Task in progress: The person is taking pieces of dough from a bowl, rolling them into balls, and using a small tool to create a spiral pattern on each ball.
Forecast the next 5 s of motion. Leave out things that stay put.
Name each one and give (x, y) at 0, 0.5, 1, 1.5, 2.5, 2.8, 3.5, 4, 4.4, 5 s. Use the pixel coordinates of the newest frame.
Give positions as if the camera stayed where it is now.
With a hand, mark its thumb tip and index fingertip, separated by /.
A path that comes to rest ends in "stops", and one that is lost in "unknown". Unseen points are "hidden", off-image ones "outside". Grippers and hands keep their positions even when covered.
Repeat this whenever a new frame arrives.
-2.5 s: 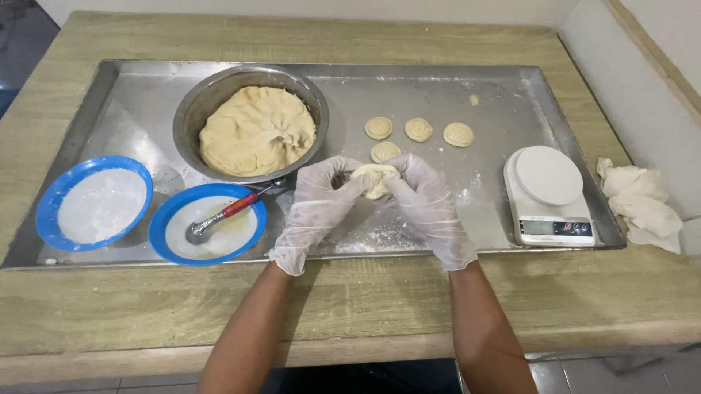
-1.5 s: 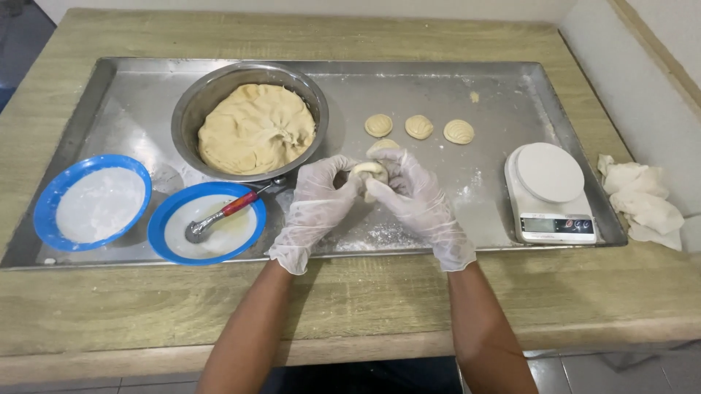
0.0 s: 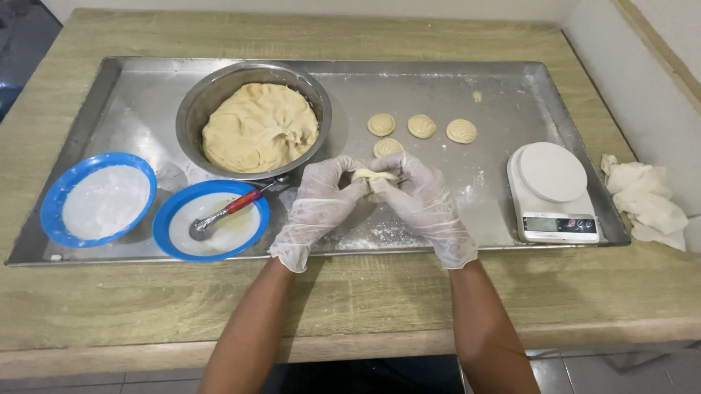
right hand: (371, 182)/(375, 164) (383, 175)/(380, 164) (385, 169)/(383, 166) (396, 169)/(388, 165) (384, 176)/(378, 168) (384, 175)/(377, 167) (384, 175)/(381, 162) (387, 172)/(383, 164) (385, 172)/(383, 167) (375, 175)/(376, 166)

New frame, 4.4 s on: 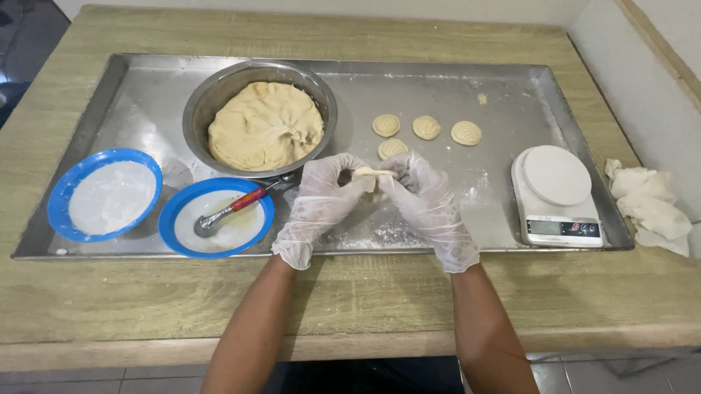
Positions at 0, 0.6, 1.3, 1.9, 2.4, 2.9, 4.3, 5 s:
left hand: (372, 178)/(368, 169) (377, 185)/(373, 174) (365, 181)/(366, 179) (373, 184)/(370, 174) (368, 186)/(367, 181) (368, 185)/(368, 179) (365, 180)/(367, 178) (370, 168)/(364, 153)
right hand: (391, 174)/(389, 170) (381, 177)/(382, 168) (389, 181)/(384, 167) (377, 185)/(375, 168) (385, 180)/(377, 165) (385, 185)/(381, 172) (376, 175)/(374, 166) (383, 180)/(394, 154)

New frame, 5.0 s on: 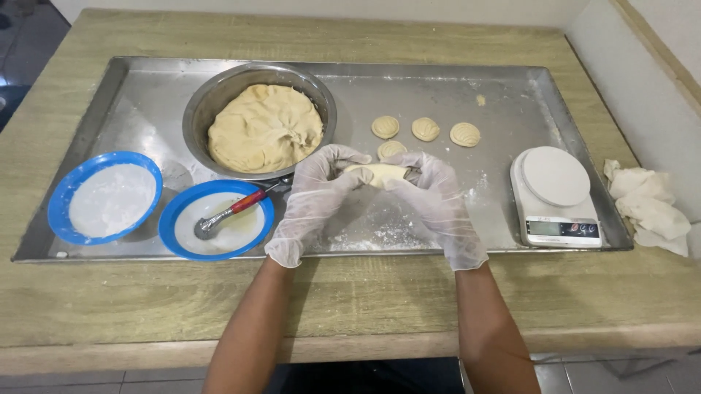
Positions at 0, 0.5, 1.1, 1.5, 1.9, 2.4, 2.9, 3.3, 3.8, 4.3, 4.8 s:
left hand: (370, 168)/(364, 153) (376, 172)/(365, 155) (394, 176)/(381, 154) (384, 177)/(375, 156) (395, 181)/(382, 156) (386, 175)/(382, 156) (371, 172)/(381, 161) (390, 172)/(379, 161) (381, 176)/(381, 164) (368, 166)/(374, 165) (386, 177)/(381, 160)
right hand: (383, 180)/(394, 154) (389, 164)/(394, 154) (386, 169)/(398, 152) (377, 174)/(381, 159) (390, 179)/(393, 165) (386, 174)/(391, 165) (376, 185)/(382, 160) (373, 177)/(387, 157) (378, 173)/(379, 155) (372, 191)/(382, 152) (386, 181)/(391, 155)

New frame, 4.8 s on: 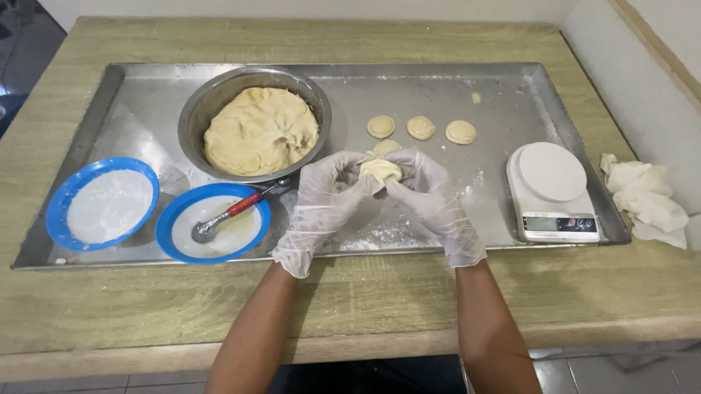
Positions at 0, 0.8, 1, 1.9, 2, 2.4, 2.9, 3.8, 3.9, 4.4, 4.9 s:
small piece of pale dough: (380, 172) (375, 183) (381, 183) (372, 179) (374, 180) (369, 179) (366, 179) (374, 174) (370, 174) (370, 176) (379, 173)
left hand: (380, 178)/(374, 161) (374, 176)/(377, 167) (383, 183)/(380, 168) (375, 179)/(373, 168) (377, 180)/(373, 170) (367, 171)/(369, 159) (356, 168)/(363, 160) (372, 174)/(370, 166) (365, 175)/(372, 173) (364, 174)/(370, 163) (384, 186)/(380, 161)
right hand: (381, 181)/(386, 156) (377, 172)/(383, 168) (386, 172)/(389, 167) (378, 183)/(380, 167) (384, 180)/(385, 167) (371, 185)/(374, 155) (363, 195)/(364, 164) (377, 181)/(375, 173) (365, 189)/(367, 178) (373, 182)/(366, 171) (387, 176)/(391, 173)

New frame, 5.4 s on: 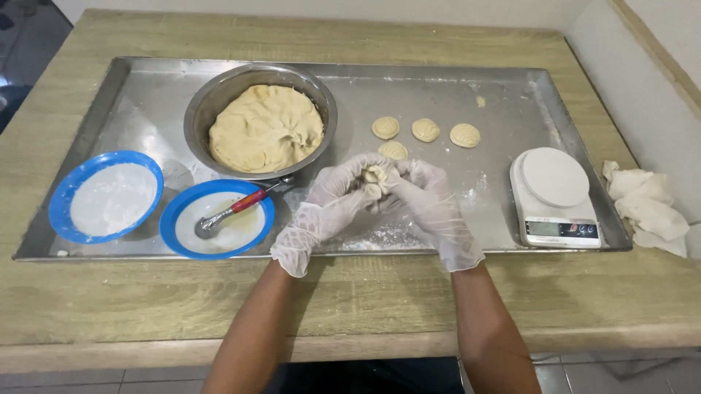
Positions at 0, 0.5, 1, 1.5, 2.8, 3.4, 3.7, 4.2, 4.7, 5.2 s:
small piece of pale dough: (375, 181) (369, 172) (374, 170) hidden hidden (454, 171) (442, 169) (451, 163) (458, 159) (428, 163)
left hand: (374, 181)/(386, 174) (365, 167)/(375, 160) (400, 161)/(380, 149) (387, 127)/(393, 147) (345, 97)/(361, 145) (432, 149)/(437, 143) (379, 127)/(394, 133) (322, 119)/(340, 167) (423, 140)/(433, 132) (369, 141)/(395, 151)
right hand: (371, 184)/(377, 177) (366, 181)/(368, 157) (401, 168)/(388, 180) (428, 145)/(397, 149) (444, 136)/(390, 141) (473, 146)/(454, 145) (480, 133)/(426, 150) (445, 143)/(408, 135) (478, 150)/(457, 147) (461, 139)/(419, 160)

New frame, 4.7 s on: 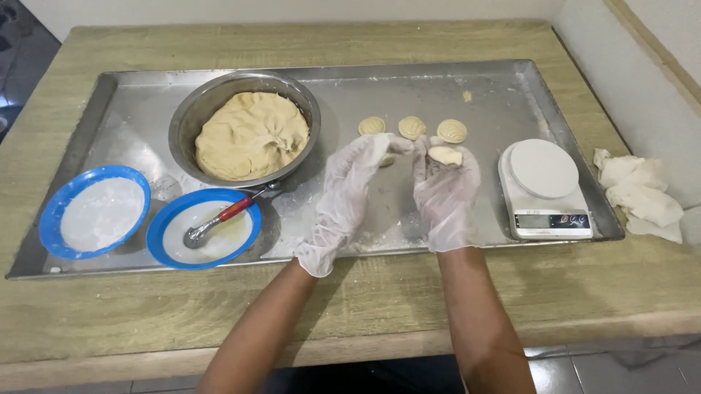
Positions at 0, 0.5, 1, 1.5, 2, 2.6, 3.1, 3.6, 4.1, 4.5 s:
small piece of pale dough: (445, 156) (410, 163) (424, 160) (435, 159) (419, 154) (438, 162) (451, 168) (340, 181) (390, 162) (453, 158)
left hand: (398, 141)/(410, 133) (350, 143)/(378, 152) (294, 135)/(327, 176) (406, 150)/(414, 146) (350, 135)/(374, 147) (306, 126)/(320, 176) (378, 144)/(394, 144) (313, 149)/(349, 159) (369, 171)/(378, 160) (349, 143)/(364, 151)
right hand: (463, 147)/(443, 144) (441, 137)/(402, 160) (425, 143)/(389, 141) (452, 150)/(431, 148) (426, 143)/(412, 133) (413, 146)/(394, 136) (469, 148)/(450, 151) (377, 146)/(361, 128) (436, 150)/(403, 145) (469, 142)/(447, 158)

